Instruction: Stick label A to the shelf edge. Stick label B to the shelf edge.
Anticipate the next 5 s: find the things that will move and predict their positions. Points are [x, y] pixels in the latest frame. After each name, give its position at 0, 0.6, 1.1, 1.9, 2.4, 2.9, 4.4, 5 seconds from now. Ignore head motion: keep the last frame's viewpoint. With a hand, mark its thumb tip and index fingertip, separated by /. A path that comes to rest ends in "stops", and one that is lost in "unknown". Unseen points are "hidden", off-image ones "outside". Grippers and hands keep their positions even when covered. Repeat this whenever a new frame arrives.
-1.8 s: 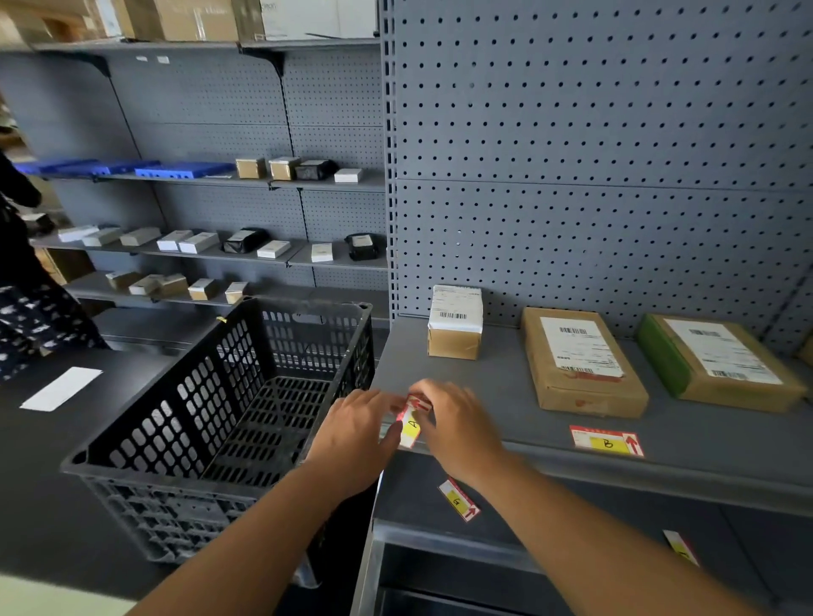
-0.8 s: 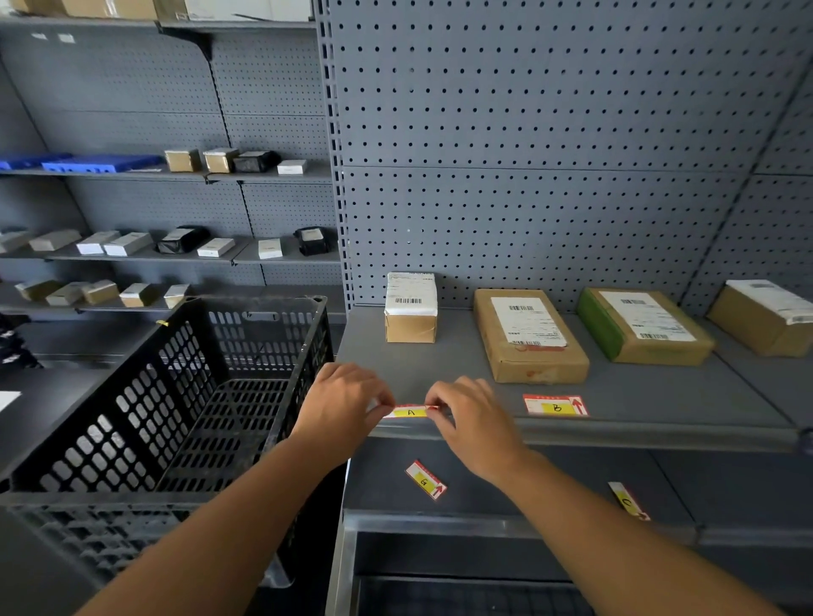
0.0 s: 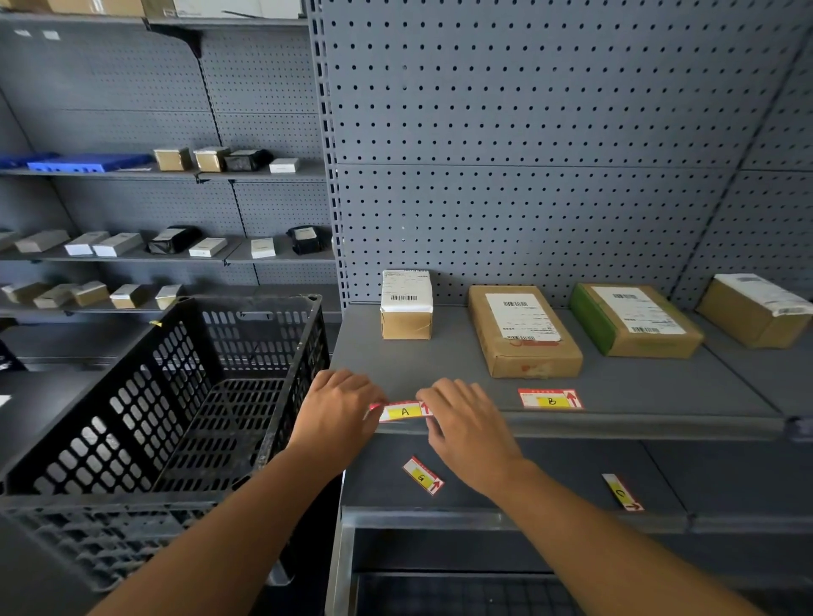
red and yellow label B: [550, 399] [550, 399] [550, 399] [550, 399] [552, 401] [570, 398] [555, 416] [560, 422]
left hand: [378, 412]/[382, 409] [381, 412]/[382, 413] [381, 410]/[380, 409] [548, 399]/[540, 396] [546, 393]/[536, 397] [568, 384]/[552, 379] [536, 406]/[538, 405] [543, 415]/[539, 408]
right hand: [427, 422]/[423, 402] [428, 440]/[429, 415] [441, 427]/[439, 407] [587, 392]/[580, 382] [572, 393]/[572, 390] [594, 396]/[600, 395] [586, 403]/[596, 406] [597, 414]/[593, 411]

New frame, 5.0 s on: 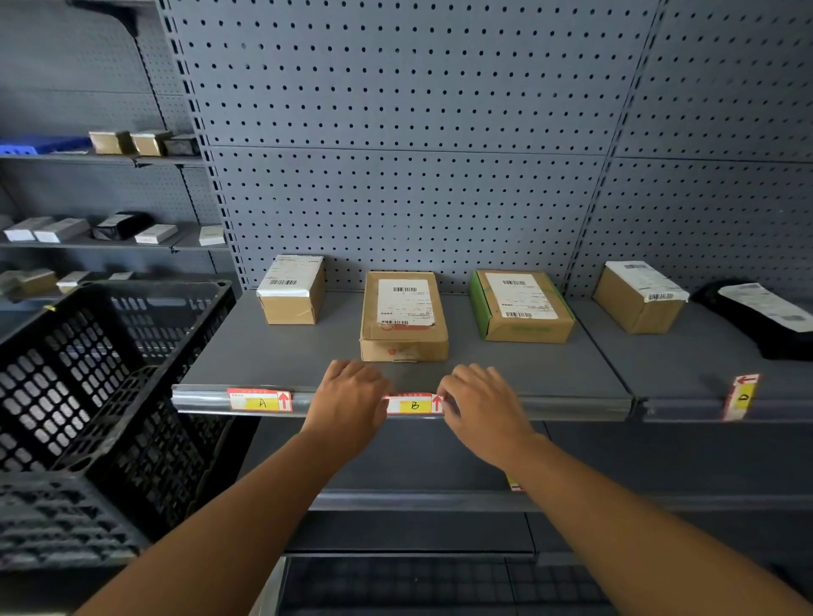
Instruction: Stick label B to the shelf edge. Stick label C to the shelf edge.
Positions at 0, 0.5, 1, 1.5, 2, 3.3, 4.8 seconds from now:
red and yellow label C: [513, 483] [513, 483] [513, 483] [513, 483] [508, 469] [506, 484] [556, 387]
left hand: [389, 396]/[390, 389] [432, 473]/[434, 461] [514, 482]/[509, 470] [514, 475]/[508, 477] [496, 467]/[494, 465] [495, 485]/[489, 494] [536, 384]/[537, 385]
right hand: [440, 395]/[440, 393] [477, 486]/[473, 468] [588, 488]/[578, 467] [538, 472]/[542, 461] [499, 478]/[514, 468] [507, 481]/[510, 482] [557, 387]/[572, 383]

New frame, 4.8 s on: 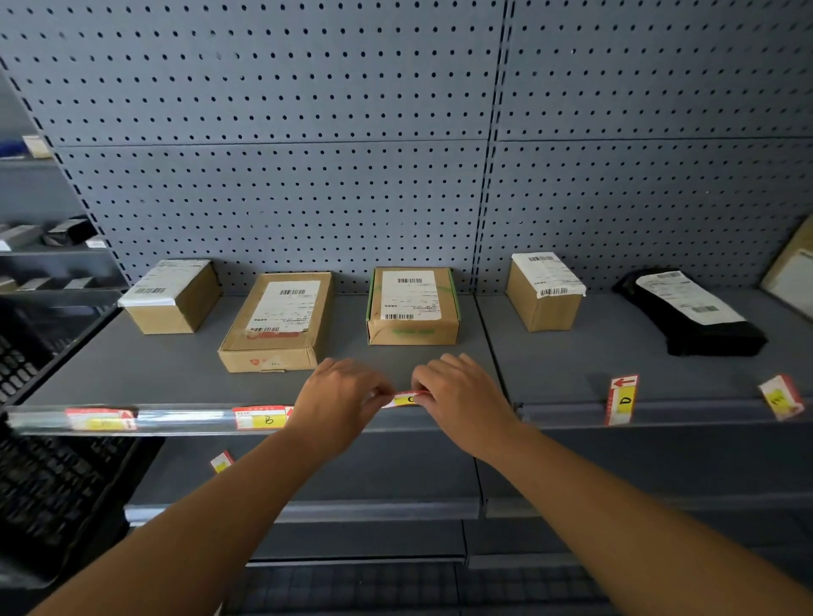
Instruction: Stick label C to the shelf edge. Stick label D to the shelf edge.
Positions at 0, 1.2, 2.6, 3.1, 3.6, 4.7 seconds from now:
red and yellow label C: [404, 399] [412, 416] stops
red and yellow label D: [622, 399] [622, 399] [640, 379] [621, 390] [617, 406] [596, 409]
left hand: [389, 395]/[390, 396] [395, 423]/[393, 409] [619, 399]/[610, 388] [608, 395]/[607, 384] [606, 402]/[604, 403] [587, 408]/[591, 407]
right hand: [416, 397]/[427, 393] [440, 418]/[439, 414] [660, 374]/[656, 371] [647, 387]/[643, 380] [640, 394]/[642, 400] [614, 394]/[623, 396]

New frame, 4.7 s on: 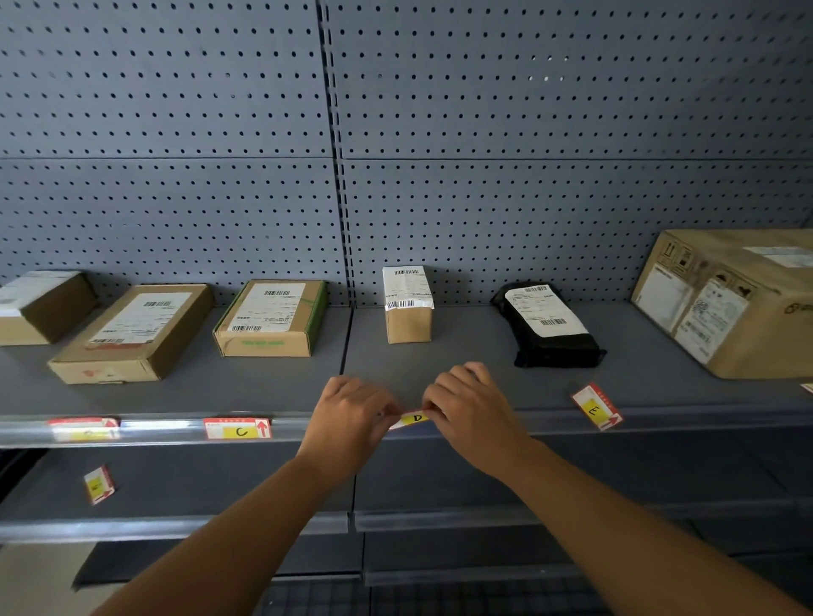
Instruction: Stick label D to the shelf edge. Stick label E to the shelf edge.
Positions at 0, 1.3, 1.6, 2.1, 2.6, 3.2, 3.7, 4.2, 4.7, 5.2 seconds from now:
left hand: [397, 419]/[397, 417] [389, 414]/[386, 412] [392, 413]/[389, 413] [402, 422]/[399, 423] [396, 436]/[398, 422] [558, 403]/[554, 393] [600, 401]/[606, 400] [594, 399]/[592, 393] [591, 403]/[593, 403] [582, 414]/[584, 413]
right hand: [425, 404]/[433, 406] [445, 436]/[447, 417] [447, 433]/[447, 425] [455, 451]/[445, 424] [439, 457]/[427, 418] [616, 409]/[623, 381] [609, 414]/[607, 406] [612, 399]/[617, 396] [616, 402]/[619, 400] [606, 410]/[610, 409]

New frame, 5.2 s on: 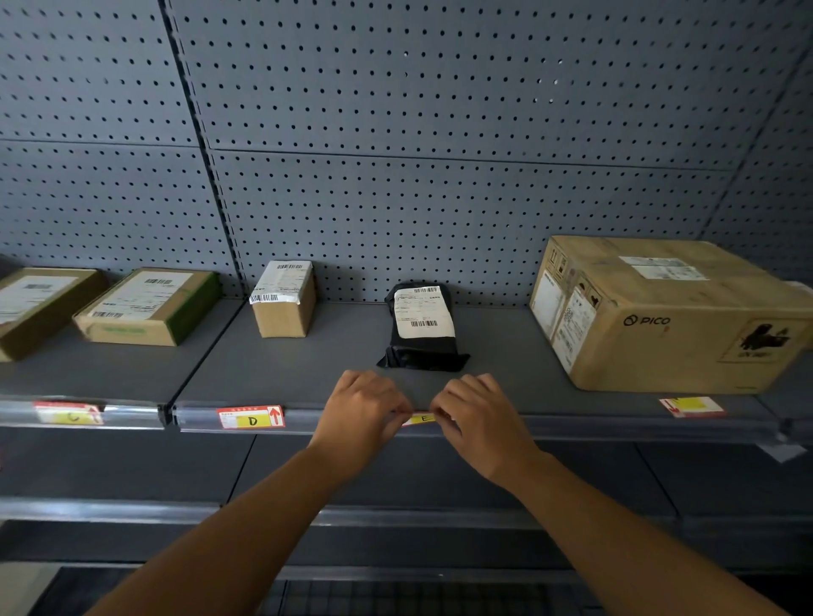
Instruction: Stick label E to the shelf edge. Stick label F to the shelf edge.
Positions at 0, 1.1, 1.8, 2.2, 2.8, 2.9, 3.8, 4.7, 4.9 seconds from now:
red and yellow label E: [420, 418] [431, 423] [439, 420] stops
red and yellow label F: [692, 405] [692, 405] [676, 406] [692, 407] [697, 405] [696, 405] [724, 385] [713, 417] [722, 415]
left hand: [407, 417]/[409, 416] [429, 425]/[435, 407] [680, 410]/[684, 401] [716, 409]/[717, 395] [714, 401]/[714, 392] [708, 401]/[713, 392] [708, 379]/[722, 374] [695, 414]/[702, 412] [697, 411]/[705, 410]
right hand: [436, 414]/[439, 413] [484, 447]/[474, 420] [714, 409]/[707, 404] [719, 402]/[703, 396] [724, 415]/[704, 395] [721, 415]/[704, 397] [750, 379]/[745, 376] [729, 404]/[731, 407] [733, 404]/[741, 396]

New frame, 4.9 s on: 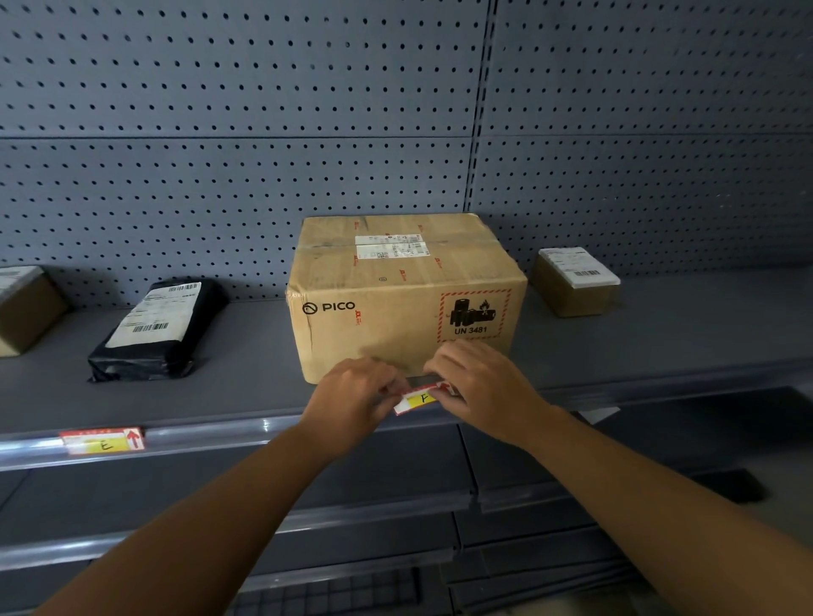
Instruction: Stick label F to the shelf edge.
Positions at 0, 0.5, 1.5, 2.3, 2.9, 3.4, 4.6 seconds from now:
red and yellow label F: [420, 399] [416, 393] [426, 410] [428, 414] [448, 413] hidden hidden
left hand: [399, 397]/[404, 396] [393, 396]/[399, 394] [405, 406]/[413, 406] [409, 410]/[411, 405] [318, 423]/[317, 410] outside outside
right hand: [432, 386]/[438, 378] [441, 414]/[441, 403] [458, 432]/[443, 420] [461, 428]/[450, 401] [344, 419]/[344, 386] outside outside

